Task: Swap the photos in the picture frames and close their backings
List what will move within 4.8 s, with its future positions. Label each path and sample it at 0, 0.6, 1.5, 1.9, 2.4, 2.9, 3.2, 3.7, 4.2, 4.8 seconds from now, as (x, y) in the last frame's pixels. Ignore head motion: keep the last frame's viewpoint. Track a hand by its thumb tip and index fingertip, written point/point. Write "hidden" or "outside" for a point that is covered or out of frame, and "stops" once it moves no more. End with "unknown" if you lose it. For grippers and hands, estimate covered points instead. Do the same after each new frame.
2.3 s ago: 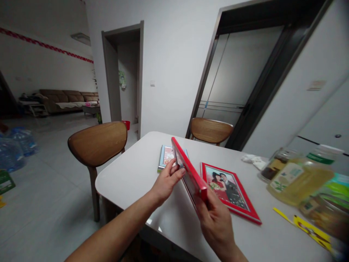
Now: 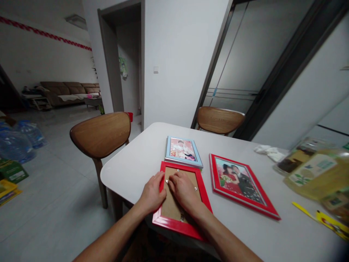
red picture frame: (182, 199) (184, 199) (183, 199) (187, 205) (185, 201) (191, 201) (196, 202) (192, 204) stops
brown backing board with stand: (182, 196) (183, 197) (184, 198) (167, 184) (140, 181) (134, 180) stops
purple wedding photo with cream paper insert: hidden hidden hidden (191, 183) (184, 197) (190, 194) (185, 180) (160, 189) stops
left hand: (164, 188)/(166, 172) (163, 189)/(167, 172) (168, 187)/(167, 172) (153, 170)/(154, 175) (133, 171)/(130, 172) (218, 239)/(207, 192) (189, 203)/(199, 184) (144, 193)/(146, 177) (152, 209)/(158, 190) (156, 212)/(167, 200)
right hand: (172, 180)/(171, 181) (184, 201)/(175, 191) (189, 200)/(184, 188) (185, 191)/(184, 181) (204, 196)/(204, 184) (209, 189)/(213, 176) (208, 189)/(214, 177) (210, 194)/(213, 184) (209, 195)/(212, 187) (208, 197)/(208, 188)

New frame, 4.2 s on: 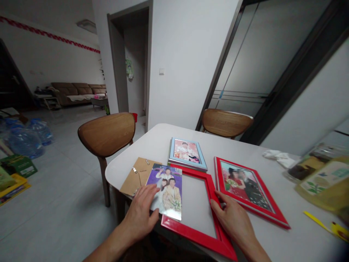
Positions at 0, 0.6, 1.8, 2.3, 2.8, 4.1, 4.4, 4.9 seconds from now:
brown backing board with stand: (139, 176) (139, 176) (139, 176) (139, 176) (143, 182) (195, 199) stops
purple wedding photo with cream paper insert: (165, 190) (164, 190) (196, 201) (194, 201) (191, 196) hidden hidden hidden
left hand: (155, 208)/(161, 190) (158, 212)/(169, 200) (180, 224)/(182, 199) (185, 231)/(185, 208) (134, 201)/(138, 181) (182, 223)/(183, 206) (188, 245)/(183, 208) (189, 245)/(184, 209)
right hand: (213, 198)/(216, 190) (212, 200)/(212, 191) (208, 191)/(199, 181) (205, 188)/(207, 192) (168, 188)/(167, 181) (206, 227)/(201, 210) (205, 227)/(200, 210) (203, 200)/(202, 198)

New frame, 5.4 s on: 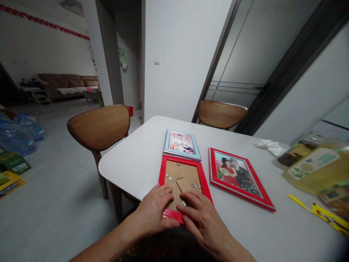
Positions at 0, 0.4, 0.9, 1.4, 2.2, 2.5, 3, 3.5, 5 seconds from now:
red picture frame: (184, 190) (183, 189) (181, 189) (184, 190) (209, 182) (218, 173) (244, 170) (242, 172) (238, 173)
brown backing board with stand: (183, 187) (181, 184) (181, 184) (184, 189) (203, 177) hidden hidden hidden hidden
light blue picture frame: (182, 143) (182, 143) (182, 143) (182, 143) hidden hidden hidden hidden (186, 192)
left hand: (177, 228)/(175, 200) (178, 231)/(176, 198) (179, 231)/(175, 201) (177, 231)/(173, 207) (190, 219)/(181, 210) (213, 200)/(196, 167) (228, 182)/(224, 166) (214, 172)/(206, 157) (170, 183)/(169, 164)
right hand: (185, 215)/(176, 209) (180, 194)/(173, 187) (172, 180)/(166, 180) (179, 162)/(181, 165) (193, 188)/(184, 191) (215, 182)/(209, 172) (261, 171)/(259, 167) (251, 166)/(251, 161) (174, 222)/(160, 207)

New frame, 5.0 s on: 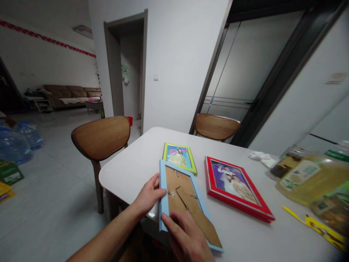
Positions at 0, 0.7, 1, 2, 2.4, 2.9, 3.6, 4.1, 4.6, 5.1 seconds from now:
light blue picture frame: (184, 200) (180, 201) (180, 202) (179, 201) (178, 201) (179, 201) (178, 201) (180, 206) (181, 204) (184, 203)
brown backing board with stand: (184, 198) (179, 198) (179, 198) (178, 195) (177, 196) (177, 197) (176, 195) (171, 187) (140, 185) (139, 186)
pink portrait photo with cream paper insert: (180, 154) (180, 154) (180, 154) (180, 154) (180, 154) (180, 154) (180, 154) (180, 154) (180, 154) (184, 201)
left hand: (169, 192)/(169, 174) (160, 194)/(159, 176) (160, 194)/(159, 176) (159, 194)/(159, 178) (160, 193)/(159, 178) (159, 194)/(159, 178) (159, 194)/(159, 179) (162, 181)/(161, 183) (132, 174)/(129, 178) (137, 182)/(138, 173)
right hand: (173, 231)/(161, 215) (187, 204)/(182, 195) (196, 196)/(190, 195) (163, 192)/(163, 194) (165, 189)/(163, 193) (177, 176)/(175, 176) (180, 208)/(179, 194) (179, 197)/(176, 187) (197, 199)/(199, 189) (202, 199)/(205, 186)

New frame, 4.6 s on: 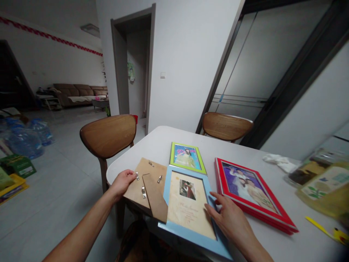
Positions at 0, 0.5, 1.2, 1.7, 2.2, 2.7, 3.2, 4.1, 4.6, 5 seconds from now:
light blue picture frame: (191, 207) (194, 207) (198, 208) (196, 207) stops
brown backing board with stand: (148, 186) (148, 187) (141, 182) stops
pink portrait photo with cream paper insert: (190, 204) (193, 204) (183, 183) (162, 190) (164, 192) (165, 183) (192, 196) (195, 203) (194, 203) (193, 206)
left hand: (140, 174)/(137, 177) (145, 182)/(146, 173) (181, 203)/(185, 183) (149, 200)/(147, 187) (166, 219)/(167, 195) (167, 207)/(174, 185) (178, 198)/(173, 180) (184, 226)/(184, 205) (182, 222)/(185, 214) (185, 246)/(184, 222)
right hand: (209, 203)/(210, 193) (214, 203)/(217, 189) (211, 196)/(219, 185) (214, 202)/(216, 192) (203, 200)/(202, 189) (177, 183)/(181, 166) (206, 193)/(208, 182) (208, 194)/(207, 186) (203, 201)/(203, 199) (187, 192)/(186, 186)

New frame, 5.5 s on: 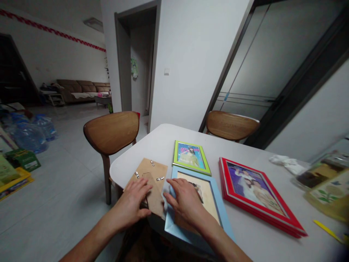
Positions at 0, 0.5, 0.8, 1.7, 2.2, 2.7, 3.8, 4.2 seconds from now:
light blue picture frame: (196, 206) (196, 206) (196, 206) (193, 200) (192, 200) (193, 201) (195, 203) (196, 205)
brown backing board with stand: (149, 185) (156, 181) (197, 203) (200, 196) (201, 196) (198, 197) (196, 200) (196, 201)
left hand: (149, 213)/(154, 188) (152, 205)/(151, 181) (191, 236)/(189, 205) (186, 250)/(182, 216) (186, 249)/(183, 217) (185, 248)/(180, 223) (184, 241)/(179, 224) (183, 242)/(179, 223)
right hand: (166, 193)/(166, 182) (166, 204)/(161, 185) (217, 233)/(207, 214) (198, 220)/(189, 209) (201, 229)/(190, 230) (179, 196)/(174, 195) (205, 199)/(202, 198) (192, 182)/(187, 179)

